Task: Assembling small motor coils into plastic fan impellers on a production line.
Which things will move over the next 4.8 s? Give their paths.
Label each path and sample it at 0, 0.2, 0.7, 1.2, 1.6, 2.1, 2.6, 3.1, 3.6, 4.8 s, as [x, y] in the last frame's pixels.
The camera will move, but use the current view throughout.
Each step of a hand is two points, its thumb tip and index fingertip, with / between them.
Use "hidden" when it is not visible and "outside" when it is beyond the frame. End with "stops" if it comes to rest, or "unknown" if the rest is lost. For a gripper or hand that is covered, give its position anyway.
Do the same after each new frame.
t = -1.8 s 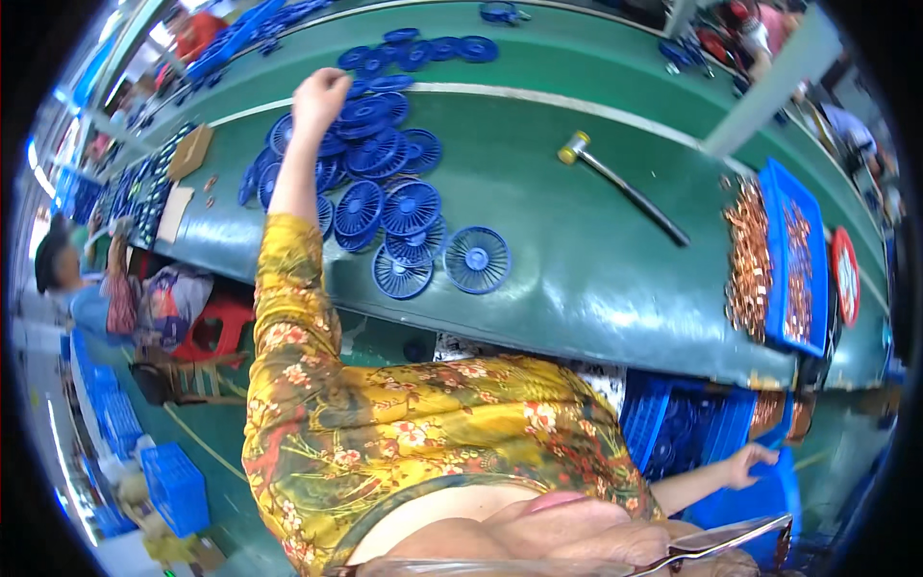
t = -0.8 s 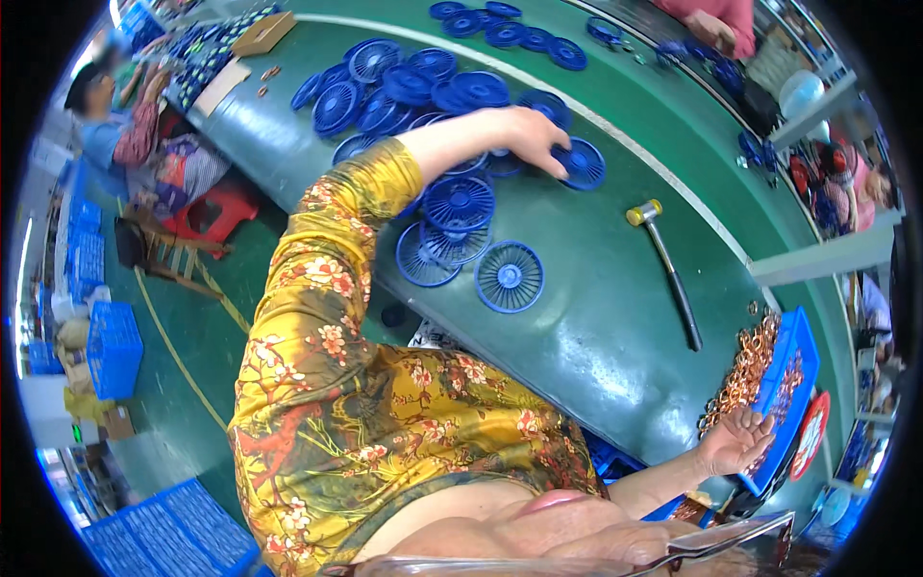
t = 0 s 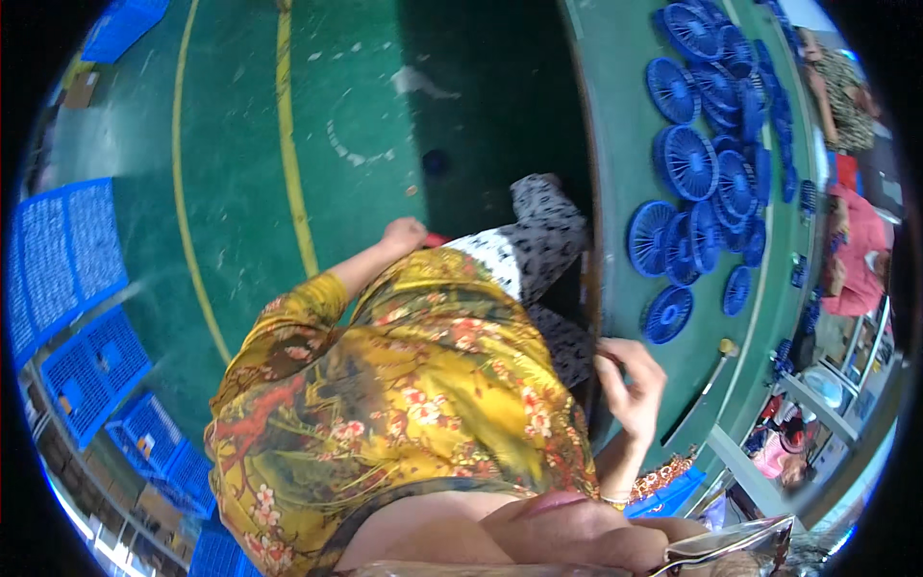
round blue fan grille: [434, 163] [434, 163] [434, 163] [434, 163] [434, 163] [464, 155] [451, 199] [441, 200] [442, 187] [649, 357]
copper ring: [411, 190] [411, 190] [411, 190] [411, 190] [411, 190] [411, 190] [433, 186] hidden hidden [665, 356]
left hand: [423, 234]/[419, 241] [431, 240]/[429, 245] [438, 234]/[435, 244] [430, 233]/[427, 238] [448, 187]/[439, 181] [466, 166]/[461, 164] [436, 200]/[424, 199] [429, 196]/[420, 199] [431, 182]/[426, 190] [653, 308]/[638, 304]
right hand: [602, 361]/[606, 349] [647, 313]/[651, 303] [695, 125]/[682, 106] [631, 31]/[620, 20] [649, 48]/[644, 35] [650, 61]/[652, 56] [634, 55]/[636, 55] [617, 39]/[616, 42] [626, 19]/[620, 19] [652, 339]/[651, 334]

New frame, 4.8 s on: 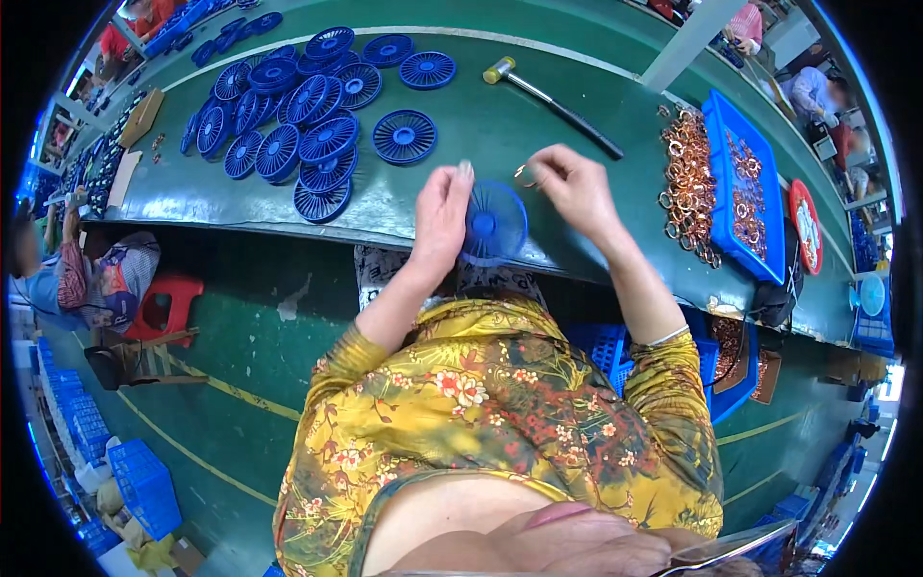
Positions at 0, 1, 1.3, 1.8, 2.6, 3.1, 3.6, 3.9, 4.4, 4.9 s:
round blue fan grille: [487, 222] [541, 171] [536, 184] [537, 189] [539, 193] [534, 193] [537, 198] [542, 201] [543, 197] [545, 206]
copper ring: [526, 175] [572, 167] [585, 165] [572, 176] [554, 172] [548, 171] [545, 175] [560, 173] [552, 177] [556, 182]
left hand: [463, 169]/[464, 185] [518, 148]/[518, 162] [515, 159]/[516, 170] [516, 167]/[518, 177] [526, 186]/[523, 175] [531, 200]/[521, 185] [530, 193]/[529, 177] [528, 195]/[531, 179] [533, 205]/[530, 178] [536, 206]/[535, 178]
right hand: [532, 169]/[529, 166] [560, 197]/[571, 185] [579, 196]/[579, 185] [573, 195]/[570, 192] [552, 203]/[560, 195] [544, 202]/[552, 193] [545, 204]/[555, 195] [552, 206]/[565, 199] [545, 207]/[554, 199] [556, 215]/[563, 206]

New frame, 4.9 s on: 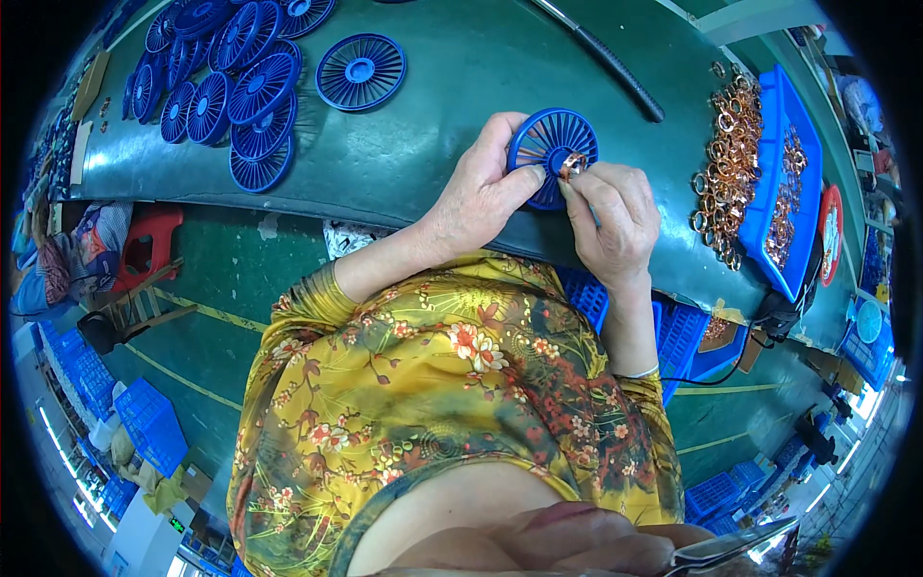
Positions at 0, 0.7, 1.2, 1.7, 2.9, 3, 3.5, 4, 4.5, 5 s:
round blue fan grille: [554, 157] [554, 162] [553, 160] [549, 163] [569, 152] [583, 151] stops
round blue fan grille: [361, 72] [361, 72] [361, 72] [361, 72] [361, 72] [361, 72] [362, 67] [448, 78] [553, 158] [553, 154]
copper ring: hidden hidden hidden hidden hidden hidden [673, 157] [658, 150] [568, 161] [571, 152]
left hand: [540, 169]/[545, 128] [528, 150]/[539, 136] [537, 159]/[540, 140] [538, 167]/[534, 140] [561, 177]/[571, 135] [562, 183]/[593, 147] [409, 84]/[370, 35] [444, 65]/[440, 64] [526, 110]/[537, 129] [532, 127]/[536, 121]
right hand: [566, 184]/[576, 179] [568, 181]/[580, 168] [555, 178]/[566, 179] [556, 180]/[566, 179] [632, 177]/[656, 153] [679, 176]/[699, 174] [685, 147]/[684, 150] [651, 168]/[661, 164] [550, 180]/[572, 178] [558, 171]/[571, 165]

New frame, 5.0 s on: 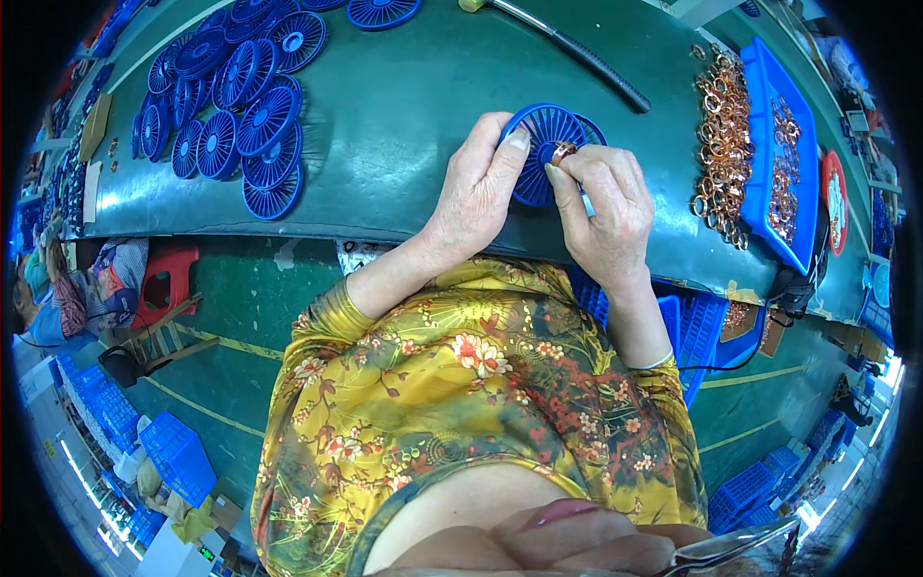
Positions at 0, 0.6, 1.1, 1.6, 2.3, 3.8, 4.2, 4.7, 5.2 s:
round blue fan grille: [544, 154] [561, 174] [561, 197] [537, 134] [512, 108] stops
round blue fan grille: [268, 120] [268, 120] [268, 120] [268, 120] [253, 105] [477, 153] [488, 231] [456, 141] [444, 155]
copper ring: [562, 151] [565, 182] [563, 209] hidden hidden hidden hidden hidden hidden
copper ring: hidden hidden hidden hidden [628, 129] [495, 158] [483, 231] hidden hidden
left hand: [522, 132]/[527, 126] [530, 155]/[550, 130] [560, 196]/[555, 154] [549, 164]/[556, 111] [275, 105]/[255, 85] [475, 160]/[458, 125] [470, 222]/[489, 167] [461, 177]/[472, 134] [314, 147]/[241, 136]
right hand: [552, 172]/[563, 164] [548, 199]/[566, 170] [569, 210]/[565, 174] [713, 180]/[718, 182] [625, 144]/[630, 140] [496, 176]/[500, 165] [492, 245]/[476, 202] [686, 192]/[704, 198] [699, 167]/[706, 175]

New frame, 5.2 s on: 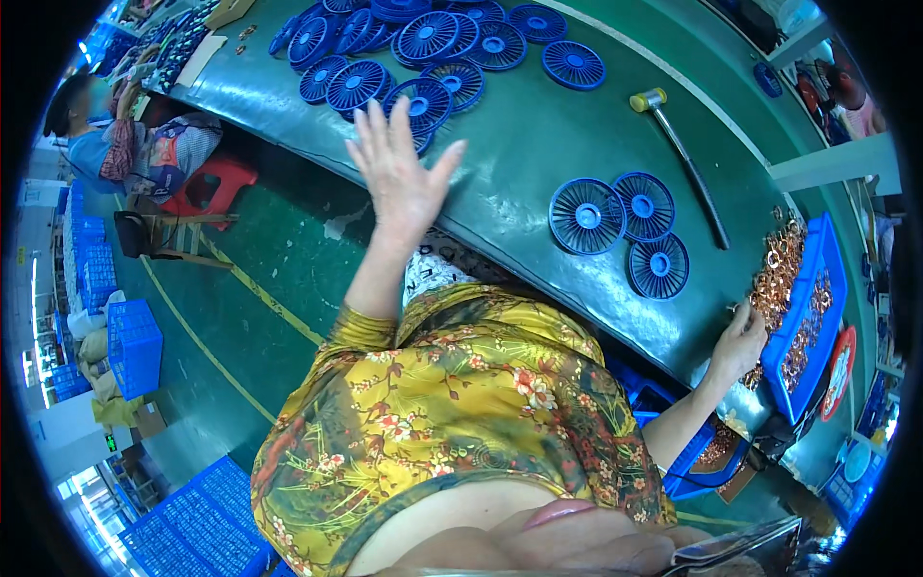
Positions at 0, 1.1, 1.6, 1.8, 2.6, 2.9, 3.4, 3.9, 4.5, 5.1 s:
round blue fan grille: [418, 105] [634, 217] [633, 226] [625, 248] [558, 170] stops
round blue fan grille: [400, 133] [400, 133] [400, 133] [400, 133] [400, 133] [400, 133] [398, 126] [557, 179] [602, 219] [592, 272]
copper ring: [737, 309] [634, 223] [635, 228] hidden hidden hidden hidden hidden hidden hidden
copper ring: hidden hidden hidden hidden hidden [745, 312] [735, 288] [659, 258] [605, 226] [593, 274]
left hand: [463, 146]/[408, 97] [613, 212]/[615, 186] [613, 231]/[621, 192] [620, 244]/[625, 206] [557, 203]/[572, 163] [471, 151]/[451, 114] [409, 137]/[356, 108] [522, 160]/[537, 166] [592, 217]/[593, 187] [592, 258]/[605, 226]
right hand: [741, 305]/[744, 314] [625, 239]/[637, 237] [624, 242]/[646, 221] [614, 263]/[629, 237] [737, 311]/[736, 320] [752, 305]/[752, 313] [725, 293]/[731, 292] [641, 267]/[659, 267] [596, 241]/[607, 241] [587, 291]/[604, 248]

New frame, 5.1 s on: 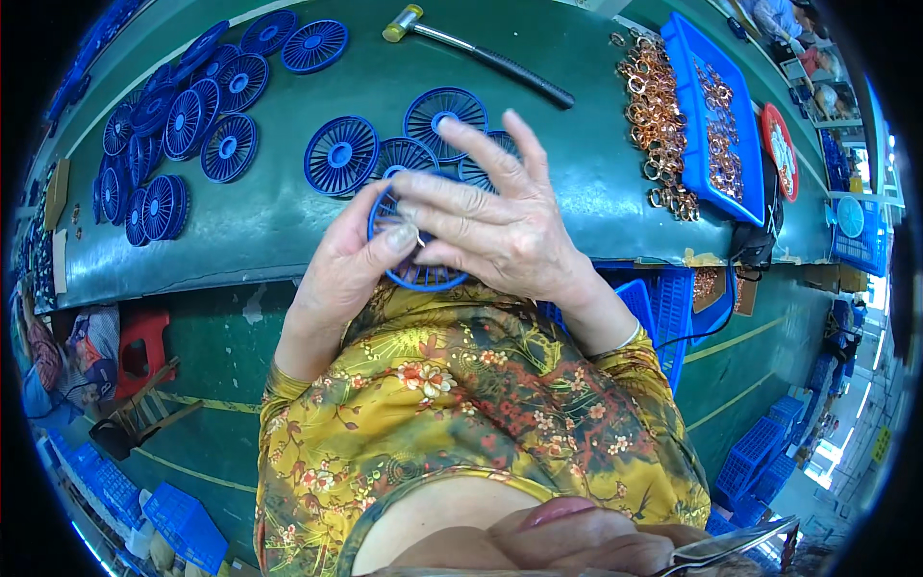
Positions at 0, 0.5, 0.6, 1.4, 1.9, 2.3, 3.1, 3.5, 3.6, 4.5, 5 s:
round blue fan grille: [420, 235] [431, 249] [433, 246] [309, 157] stops
round blue fan grille: [229, 147] [229, 147] [229, 147] [229, 147] [237, 143] [222, 151] [417, 153] [421, 167] [422, 190] [277, 161] [277, 161]
copper ring: hidden hidden hidden hidden [574, 128] [521, 146] [458, 160] [426, 168] hidden hidden hidden
left hand: [402, 226]/[414, 178] [428, 246]/[432, 197] [430, 243]/[433, 195] [238, 169]/[186, 173] [259, 159]/[215, 142] [222, 156]/[218, 159] [423, 188]/[394, 168] [415, 197]/[387, 132] [403, 200]/[394, 143] [237, 172]/[197, 167] [176, 199]/[133, 217]
right hand: [427, 256]/[413, 206] [434, 276]/[418, 228] [434, 269]/[420, 226] [639, 140]/[646, 142] [565, 140]/[572, 135] [509, 161]/[524, 152] [422, 168]/[434, 165] [420, 185]/[426, 144] [419, 207]/[414, 171] [621, 130]/[638, 137] [593, 131]/[603, 135]

